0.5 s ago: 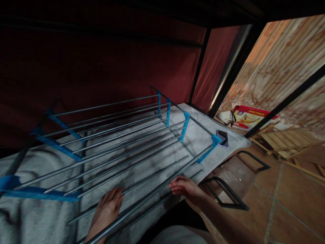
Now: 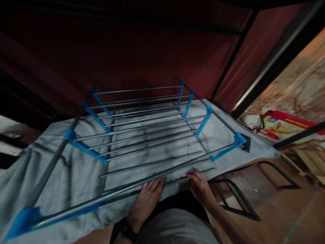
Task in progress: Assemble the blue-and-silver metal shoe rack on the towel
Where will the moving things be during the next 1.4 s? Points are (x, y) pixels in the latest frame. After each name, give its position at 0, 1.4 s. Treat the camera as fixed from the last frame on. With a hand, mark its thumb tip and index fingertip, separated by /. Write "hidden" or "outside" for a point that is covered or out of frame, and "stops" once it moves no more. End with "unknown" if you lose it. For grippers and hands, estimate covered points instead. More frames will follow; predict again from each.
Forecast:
right hand: (193, 181)/(188, 177) (209, 166)/(215, 161)

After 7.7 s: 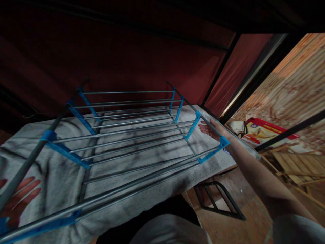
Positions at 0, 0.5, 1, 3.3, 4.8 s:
blue-and-silver shoe rack: (140, 136) (144, 139) (148, 142) (140, 136) (139, 136)
silver metal rod: (145, 189) (151, 186) (157, 184) (146, 187) (144, 186)

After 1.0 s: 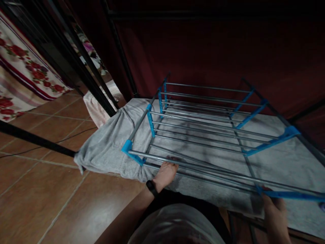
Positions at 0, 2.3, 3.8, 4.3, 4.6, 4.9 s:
blue-and-silver shoe rack: (198, 136) (193, 127) (192, 127) (194, 125) (196, 126) (199, 126)
silver metal rod: (196, 177) (187, 173) (188, 171) (190, 169) (200, 172) (200, 172)
left hand: (175, 169)/(179, 166) (193, 176)/(198, 176) (189, 176)/(195, 175) (181, 173)/(185, 168) unknown

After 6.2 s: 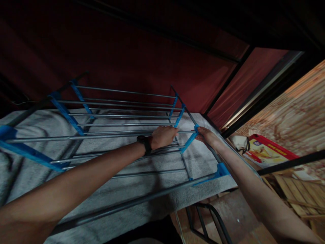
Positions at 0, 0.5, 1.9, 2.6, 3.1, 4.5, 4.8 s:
blue-and-silver shoe rack: (132, 137) (132, 136) (133, 138) (134, 139) (131, 138) (126, 140) (129, 140)
right hand: (197, 128)/(195, 129) (196, 129)/(195, 130) (197, 131)/(195, 131) (195, 129)/(193, 129) (202, 123)/(194, 127) (224, 155)/(210, 157) (222, 157)/(209, 157)

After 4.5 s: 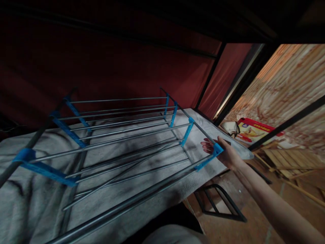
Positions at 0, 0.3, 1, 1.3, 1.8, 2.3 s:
right hand: (217, 137)/(207, 141) (216, 139)/(206, 142) (216, 139)/(205, 142) (216, 139)/(204, 141) (211, 161)/(215, 143) (210, 156)/(212, 146)

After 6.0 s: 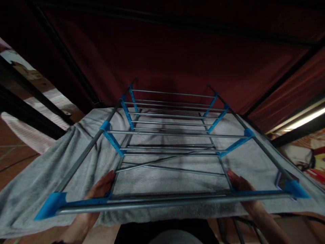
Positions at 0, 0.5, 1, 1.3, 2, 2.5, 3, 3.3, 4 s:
silver metal rod: (165, 159) (165, 159) (165, 159) (165, 160) (160, 165) (162, 165) (160, 165) (159, 163) (158, 163)
left hand: (104, 183)/(110, 176) (92, 184)/(103, 181) (142, 213)/(153, 200) (157, 178)/(159, 166) (153, 172)/(158, 170) (151, 175)/(158, 169) (152, 174)/(157, 167) (152, 176)/(157, 170) (152, 176)/(156, 172)
right hand: (242, 180)/(233, 175) (246, 181)/(237, 179) (215, 214)/(206, 207) (200, 177)/(193, 171) (190, 146)/(187, 145) (190, 142)/(186, 141) (196, 144)/(194, 144) (196, 148)/(193, 146) (197, 146)/(194, 145)

